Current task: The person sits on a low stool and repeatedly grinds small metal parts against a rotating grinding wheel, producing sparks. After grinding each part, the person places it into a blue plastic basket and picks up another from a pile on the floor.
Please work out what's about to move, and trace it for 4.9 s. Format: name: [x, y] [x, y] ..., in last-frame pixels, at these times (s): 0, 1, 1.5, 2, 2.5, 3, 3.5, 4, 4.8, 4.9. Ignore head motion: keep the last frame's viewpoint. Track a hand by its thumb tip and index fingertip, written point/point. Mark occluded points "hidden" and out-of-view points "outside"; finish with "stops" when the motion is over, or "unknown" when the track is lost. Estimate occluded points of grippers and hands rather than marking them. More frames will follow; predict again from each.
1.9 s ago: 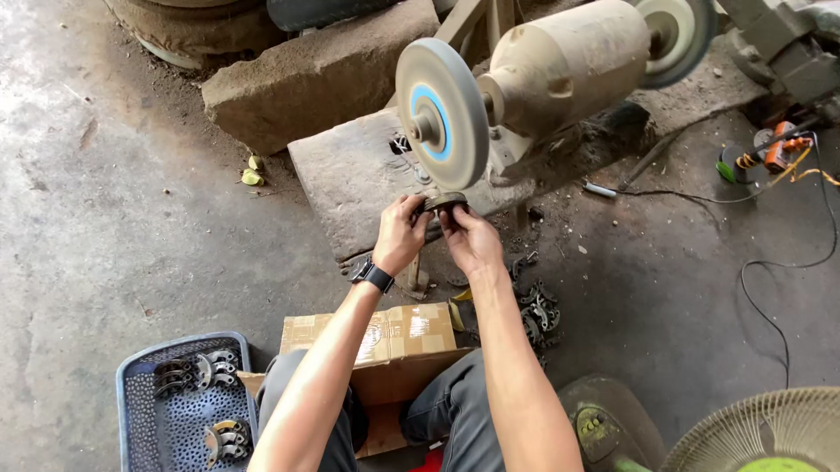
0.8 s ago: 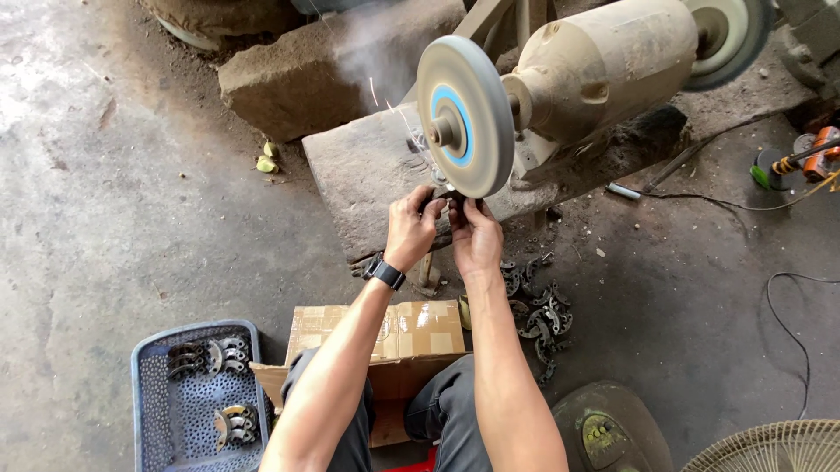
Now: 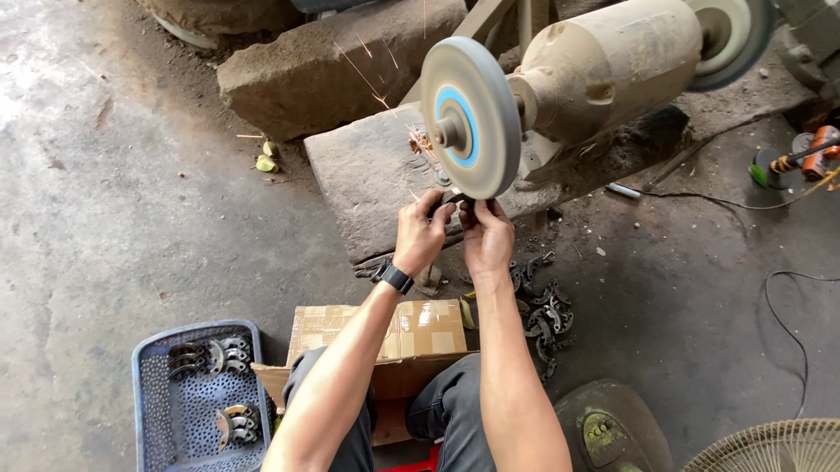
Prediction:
left hand: [450, 206]/[445, 195] [448, 206]/[444, 197] [451, 211]/[445, 195] [453, 209]/[447, 195] [453, 209]/[451, 194] [461, 205]/[458, 193] [426, 213]/[422, 195] [438, 215]/[435, 213] [437, 212]/[437, 200] [435, 211]/[431, 196]
right hand: [482, 198]/[477, 187] [479, 197]/[477, 186] [483, 197]/[480, 186] [485, 198]/[481, 188] [483, 196]/[480, 189] [493, 194]/[490, 184] [457, 199]/[452, 189] stops

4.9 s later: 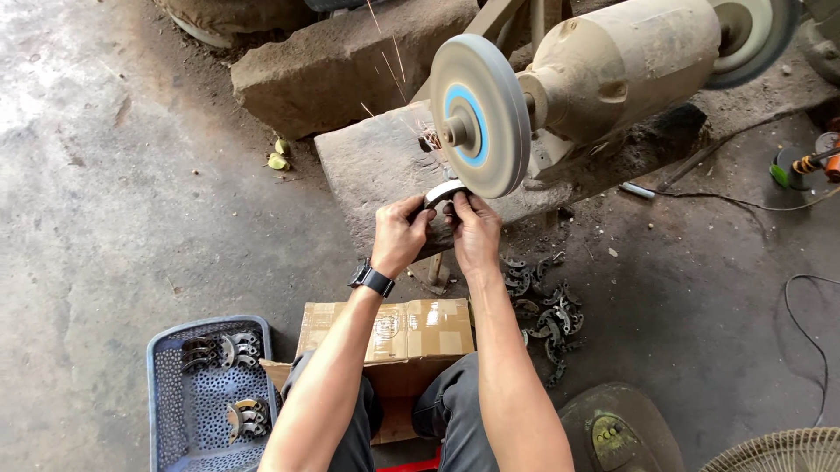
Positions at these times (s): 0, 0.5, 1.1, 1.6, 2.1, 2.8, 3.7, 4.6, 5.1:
left hand: [430, 211]/[426, 196] [418, 207]/[418, 189] [422, 210]/[418, 196] [429, 205]/[425, 190] [418, 210]/[416, 195] [424, 207]/[421, 195] [418, 209]/[415, 195] stops

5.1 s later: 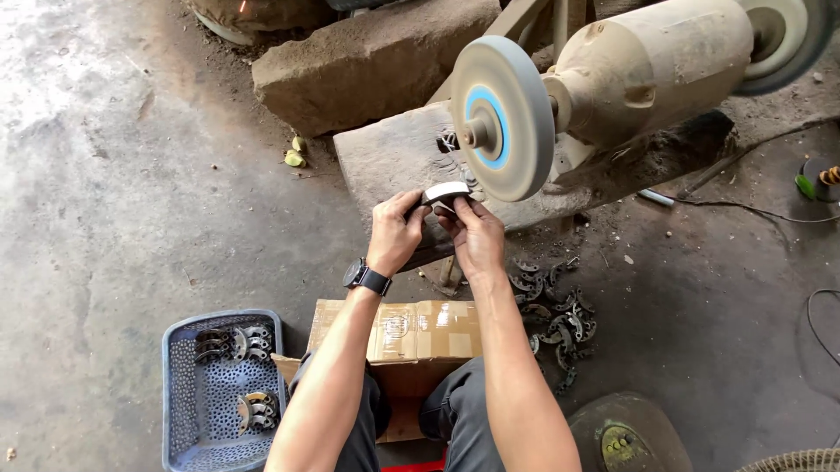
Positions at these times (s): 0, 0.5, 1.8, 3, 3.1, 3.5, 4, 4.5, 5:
curved metal brake shoe: [445, 191] [470, 200] [482, 204] [475, 204] [479, 206] [479, 205] [471, 201] [448, 196] [448, 193]
left hand: [425, 207]/[423, 191] [464, 217]/[464, 205] [481, 210]/[472, 208] [469, 212]/[462, 200] [476, 213]/[468, 208] [475, 211]/[468, 206] [464, 219]/[460, 213] [427, 212]/[425, 197] [437, 210]/[435, 195]
right hand: [461, 199]/[454, 192] [492, 199]/[487, 190] [515, 197]/[510, 186] [503, 202]/[497, 192] [507, 202]/[503, 191] [508, 201]/[503, 192] [492, 200]/[488, 193] [463, 203]/[457, 196] [466, 195]/[462, 188]

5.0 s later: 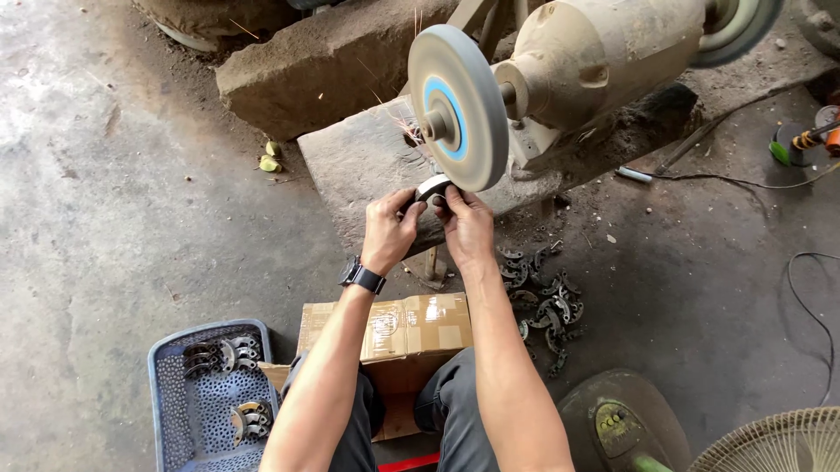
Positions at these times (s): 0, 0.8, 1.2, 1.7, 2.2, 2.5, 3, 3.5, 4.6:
curved metal brake shoe: [432, 186] [436, 190] [435, 185] [432, 186] [428, 188] [431, 188] [462, 195] stops
left hand: [421, 204]/[418, 189] [418, 207]/[415, 194] [421, 205]/[417, 191] [422, 202]/[418, 189] [420, 203]/[415, 189] [411, 204]/[410, 187] [446, 194]/[447, 197] [447, 199]/[446, 188] [436, 204]/[437, 184]
right hand: [451, 188]/[446, 181] [451, 195]/[447, 186] [451, 190]/[448, 184] [455, 188]/[452, 183] [453, 193]/[449, 185] [450, 194]/[446, 186] [478, 198]/[469, 196] [476, 195]/[471, 190] [477, 197]/[470, 189]

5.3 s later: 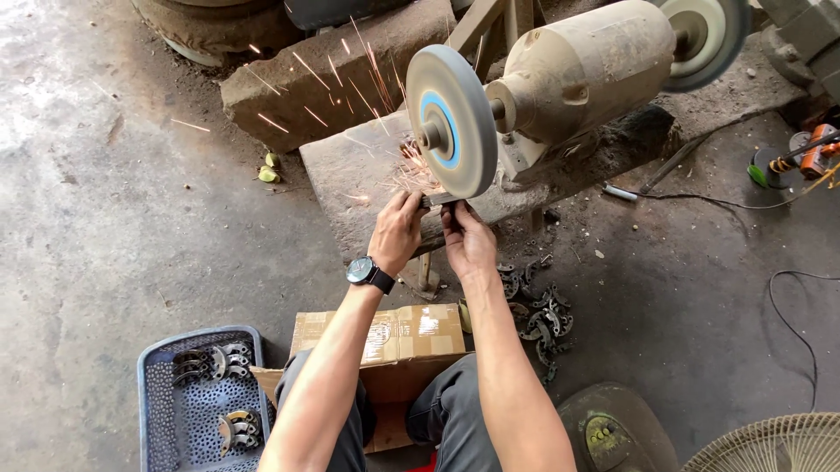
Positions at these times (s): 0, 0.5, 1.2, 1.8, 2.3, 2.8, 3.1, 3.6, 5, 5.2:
curved metal brake shoe: [442, 199] [421, 205] [319, 309] [212, 353] [249, 335] [230, 349] [217, 359] stops
left hand: [418, 212]/[421, 193] [398, 221]/[396, 204] [323, 350]/[317, 324] [225, 371]/[215, 362] [262, 348]/[259, 344] [221, 319]/[218, 311] [353, 304]/[356, 292] [513, 298]/[514, 280] [502, 296]/[501, 287] [502, 298]/[501, 286]
right hand: [462, 203]/[458, 197] [439, 207]/[435, 199] [330, 285]/[321, 287] [225, 363]/[232, 346] [217, 365]/[226, 347] [218, 331]/[219, 320] [376, 283]/[371, 281] [514, 270]/[512, 277] [472, 323]/[484, 322] [470, 330]/[476, 334]

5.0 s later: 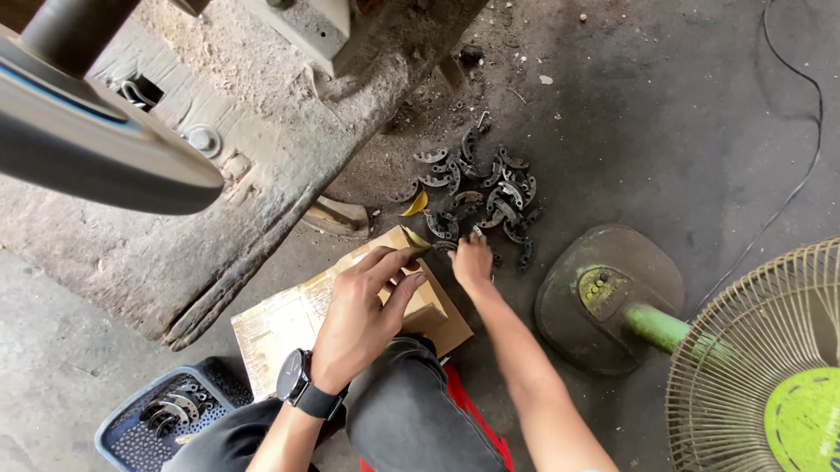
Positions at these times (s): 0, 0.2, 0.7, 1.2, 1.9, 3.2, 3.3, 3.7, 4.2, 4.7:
curved metal brake shoe: [478, 235] [478, 235] [499, 233] [507, 214] [272, 280] [155, 211] [158, 213] [151, 217] [148, 220] [127, 229]
left hand: [420, 278]/[418, 260] [422, 279]/[420, 257] [423, 270]/[421, 249] [425, 262]/[422, 240] [329, 239]/[319, 211] [240, 183]/[232, 170] [241, 182]/[235, 170] [248, 190]/[239, 176] [249, 190]/[244, 180] [246, 198]/[236, 190]
right hand: [448, 251]/[461, 245] [450, 258]/[459, 258] [487, 232]/[487, 228] [497, 239]/[510, 233] [365, 191]/[352, 174] [302, 149]/[297, 129] [306, 151]/[303, 129] [308, 150]/[302, 131] [303, 152]/[296, 134] [292, 155]/[285, 139]

